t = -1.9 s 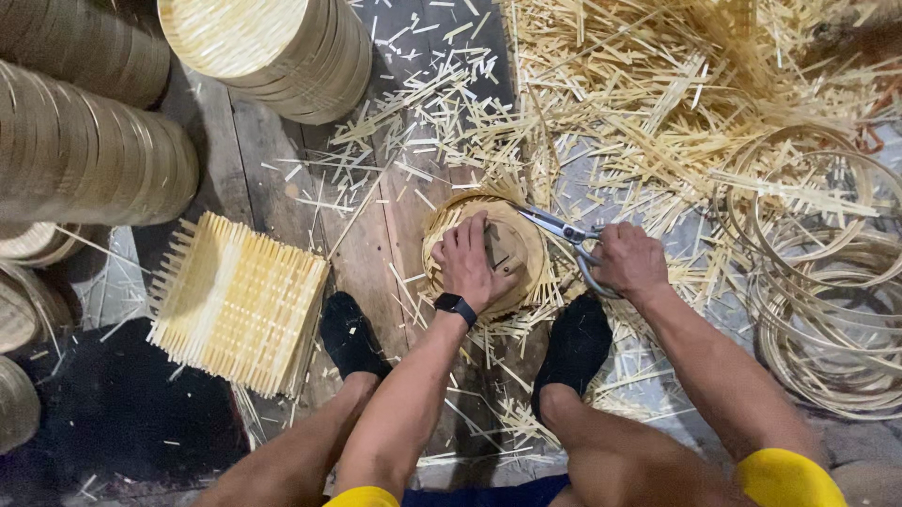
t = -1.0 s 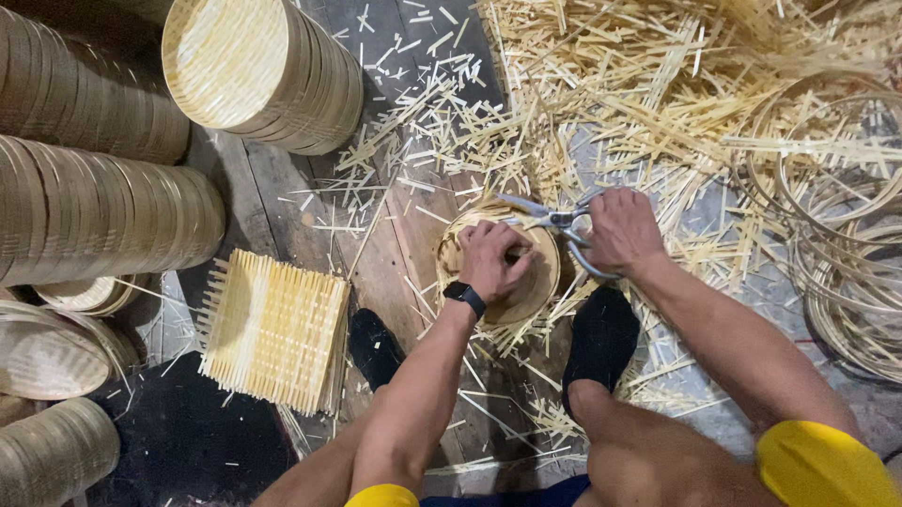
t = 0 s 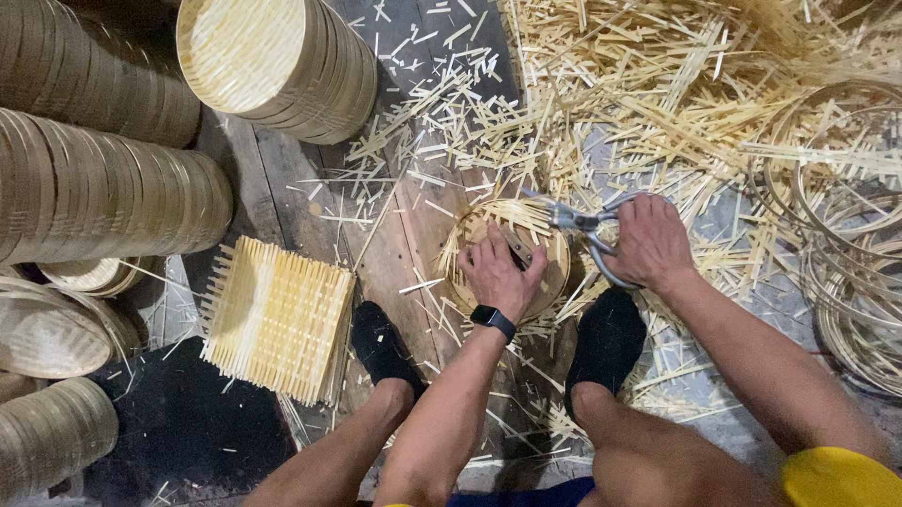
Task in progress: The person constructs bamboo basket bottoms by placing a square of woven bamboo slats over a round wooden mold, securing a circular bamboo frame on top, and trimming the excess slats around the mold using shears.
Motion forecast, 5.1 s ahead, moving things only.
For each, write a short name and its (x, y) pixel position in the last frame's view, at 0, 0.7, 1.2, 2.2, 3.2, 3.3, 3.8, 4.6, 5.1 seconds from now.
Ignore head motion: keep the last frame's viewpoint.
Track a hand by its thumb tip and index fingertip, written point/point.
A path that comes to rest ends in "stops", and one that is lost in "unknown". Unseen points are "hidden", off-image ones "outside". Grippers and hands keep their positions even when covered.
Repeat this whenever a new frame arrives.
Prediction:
large metal shears: (582, 221) (566, 214) (600, 207) (590, 233) (571, 220) (577, 218) (572, 214) (568, 211) (582, 218)
left hand: (540, 249)/(487, 218) (545, 266)/(503, 221) (538, 264)/(509, 219) (535, 252)/(489, 224) (533, 294)/(521, 251) (538, 263)/(481, 231) (540, 281)/(518, 224) (544, 252)/(489, 220) (536, 285)/(517, 223)
right hand: (593, 246)/(635, 221) (586, 236)/(616, 215) (614, 234)/(639, 210) (607, 254)/(624, 256) (604, 223)/(616, 214) (609, 232)/(624, 213) (599, 224)/(620, 199) (601, 222)/(621, 206) (609, 226)/(622, 214)

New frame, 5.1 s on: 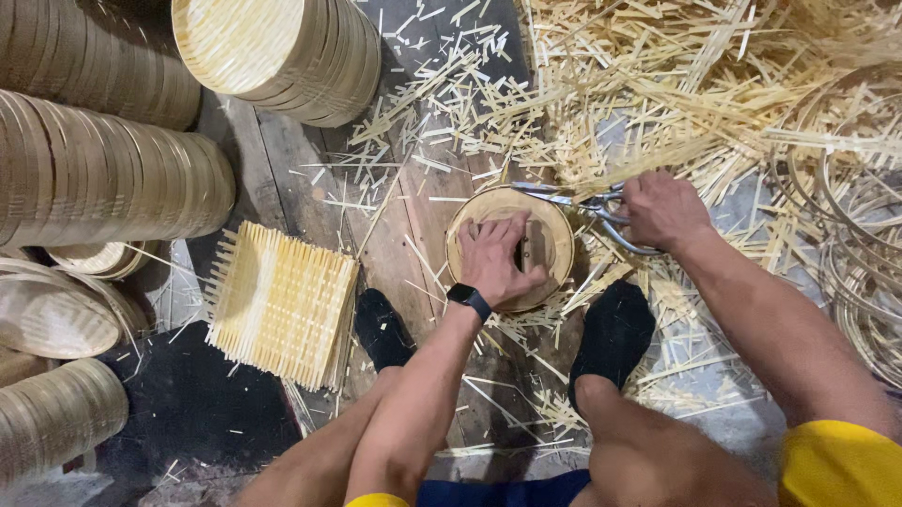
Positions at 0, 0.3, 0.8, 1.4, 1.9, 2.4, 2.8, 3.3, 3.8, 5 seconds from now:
large metal shears: (589, 203) (587, 200) (676, 169) stops
round wooden mold: (513, 248) (514, 249) (522, 254) (530, 252) (532, 250) (526, 243) (556, 223) (564, 222) (569, 225) (588, 243)
round woven bamboo basket bottom: (510, 249) (512, 252) (521, 254) (529, 253) (533, 250) (526, 243) (538, 211) (551, 209) (557, 212) (486, 177)
left hand: (540, 271)/(522, 208) (535, 285)/(539, 224) (496, 192)/(490, 198) (496, 189)/(493, 189) (474, 241)/(466, 242) (492, 278)/(501, 275) (512, 263)/(501, 229) (515, 216)/(516, 192) (513, 209)/(520, 190) (492, 233)/(505, 218)
right hand: (619, 212)/(633, 199) (613, 213)/(628, 210) (600, 226)/(615, 205) (581, 231)/(600, 227) (590, 248)/(592, 250) (576, 265)/(581, 271) (552, 262)/(590, 218) (555, 247)/(591, 224) (559, 248)/(593, 224) (632, 277)/(602, 239)

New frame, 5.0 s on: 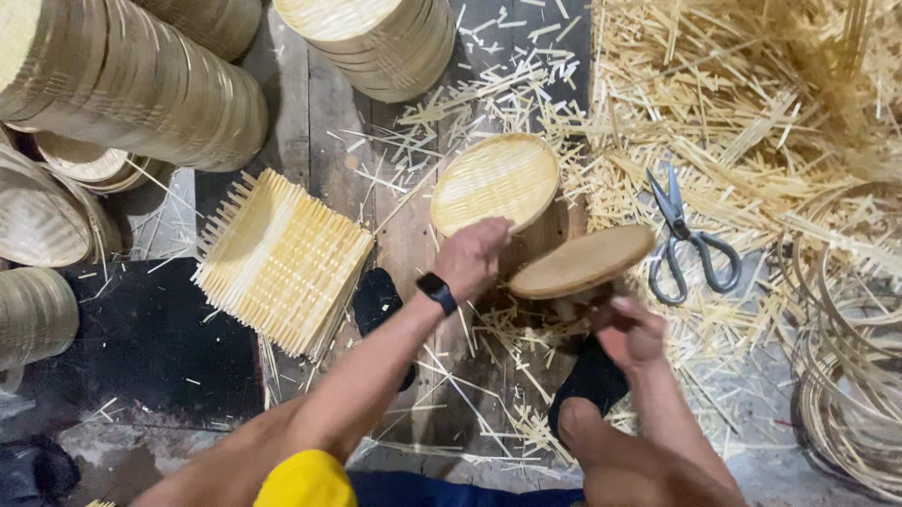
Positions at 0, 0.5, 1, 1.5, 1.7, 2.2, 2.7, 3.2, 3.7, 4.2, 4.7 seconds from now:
round wooden mold: (581, 265) (541, 260) (523, 240) (522, 241) (522, 240) (525, 240) (526, 239) (512, 245) (513, 241) hidden hidden
round woven bamboo basket bottom: (495, 186) (490, 151) outside outside outside outside outside stops
square woven bamboo mat: (283, 262) (283, 262) (283, 262) (283, 262) (283, 262) (283, 262) (283, 262) (283, 262) (245, 248) (520, 241) (513, 228)
left hand: (492, 236)/(507, 226) (486, 207)/(499, 195) (335, 24)/(356, 12) (341, 20)/(362, 23) (339, 22)/(362, 14) (343, 22)/(364, 16) (353, 45)/outside (344, 287)/(299, 233) (257, 259)/(269, 254) (513, 322)/(522, 304) (451, 237)/(447, 230)
right hand: (615, 303)/(593, 265) (628, 295)/(610, 277) (603, 266)/(581, 260) (594, 279)/(571, 285) (594, 281)/(571, 285) (596, 288)/(575, 295) (592, 282)/(568, 291) (553, 239)/(562, 232) (560, 273)/(565, 266) (578, 250)/(585, 234) (569, 251)/(584, 248)

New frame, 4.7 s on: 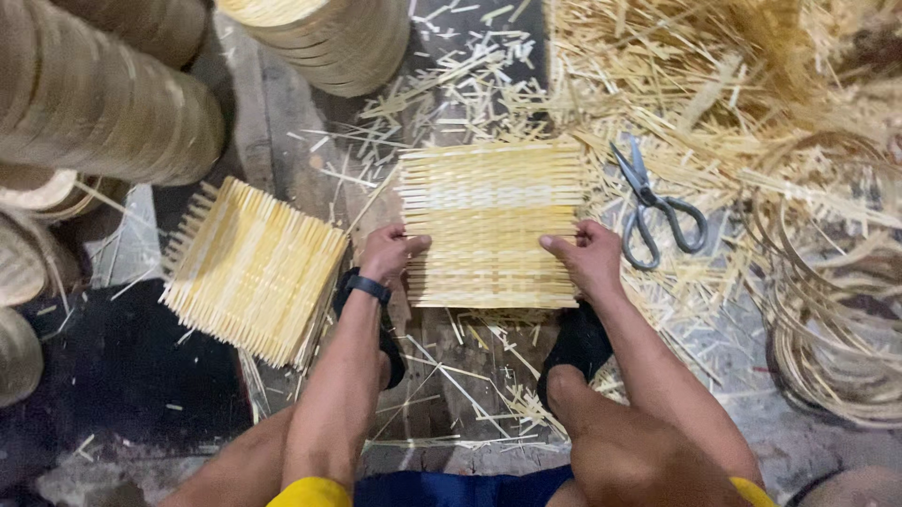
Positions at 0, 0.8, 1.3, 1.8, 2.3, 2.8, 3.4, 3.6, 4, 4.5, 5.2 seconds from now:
circular bamboo frame: hidden (858, 223) (655, 327) (522, 453) (460, 330) (441, 299) (464, 272) (508, 231) (509, 233) (504, 228) (509, 240)
left hand: (429, 240)/(424, 233) (356, 227)/(328, 210) (524, 209)/(554, 184) (411, 255)/(449, 327) (333, 246)/(375, 240) (316, 212)/(324, 245) (358, 199)/(370, 219) (425, 210)/(424, 208) (442, 232)/(437, 225) (441, 220)/(436, 217) (442, 231)/(436, 229)
right hand: (547, 243)/(561, 238) outside (894, 226)/(854, 247) (454, 350)/(474, 332) (536, 248)/(526, 244) (526, 214)/(518, 259) (551, 228)/(541, 230) (583, 216)/(590, 207) (576, 230)/(585, 220) (576, 224)/(585, 219) (569, 237)/(579, 230)

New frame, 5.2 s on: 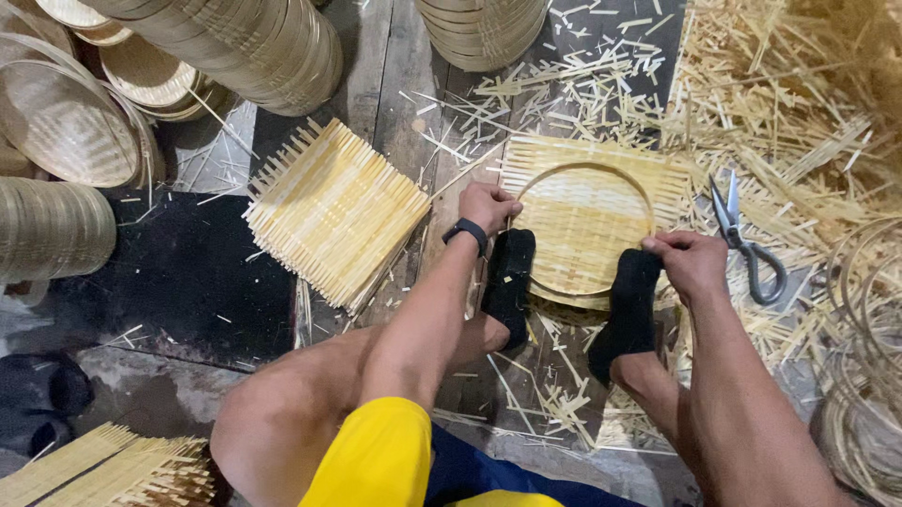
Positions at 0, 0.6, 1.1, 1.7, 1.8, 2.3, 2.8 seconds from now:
large metal shears: (734, 238) (734, 238) (734, 238) (734, 238) (734, 238) (716, 247) (713, 319)
round wooden mold: hidden hidden hidden (593, 214) (604, 222) (577, 252) (585, 242)
square woven bamboo mat: (589, 218) (589, 218) (575, 233) (622, 199) (606, 227) (569, 258) (579, 248)
circular bamboo frame: (582, 230) (585, 215) (578, 231) (628, 206) (618, 215) (574, 256) (584, 245)
left hand: (518, 206)/(511, 203) (593, 160)/(592, 156) (589, 156)/(585, 168) (615, 205)/(605, 186) (594, 246)/(611, 231) (609, 269)/(596, 220) (614, 265)/(605, 237)
right hand: (644, 239)/(655, 236) (532, 280)/(543, 225) (613, 165)/(615, 191) (806, 287)/(826, 303) (793, 316)/(812, 324) (713, 303)/(742, 278) (689, 334)/(702, 331)

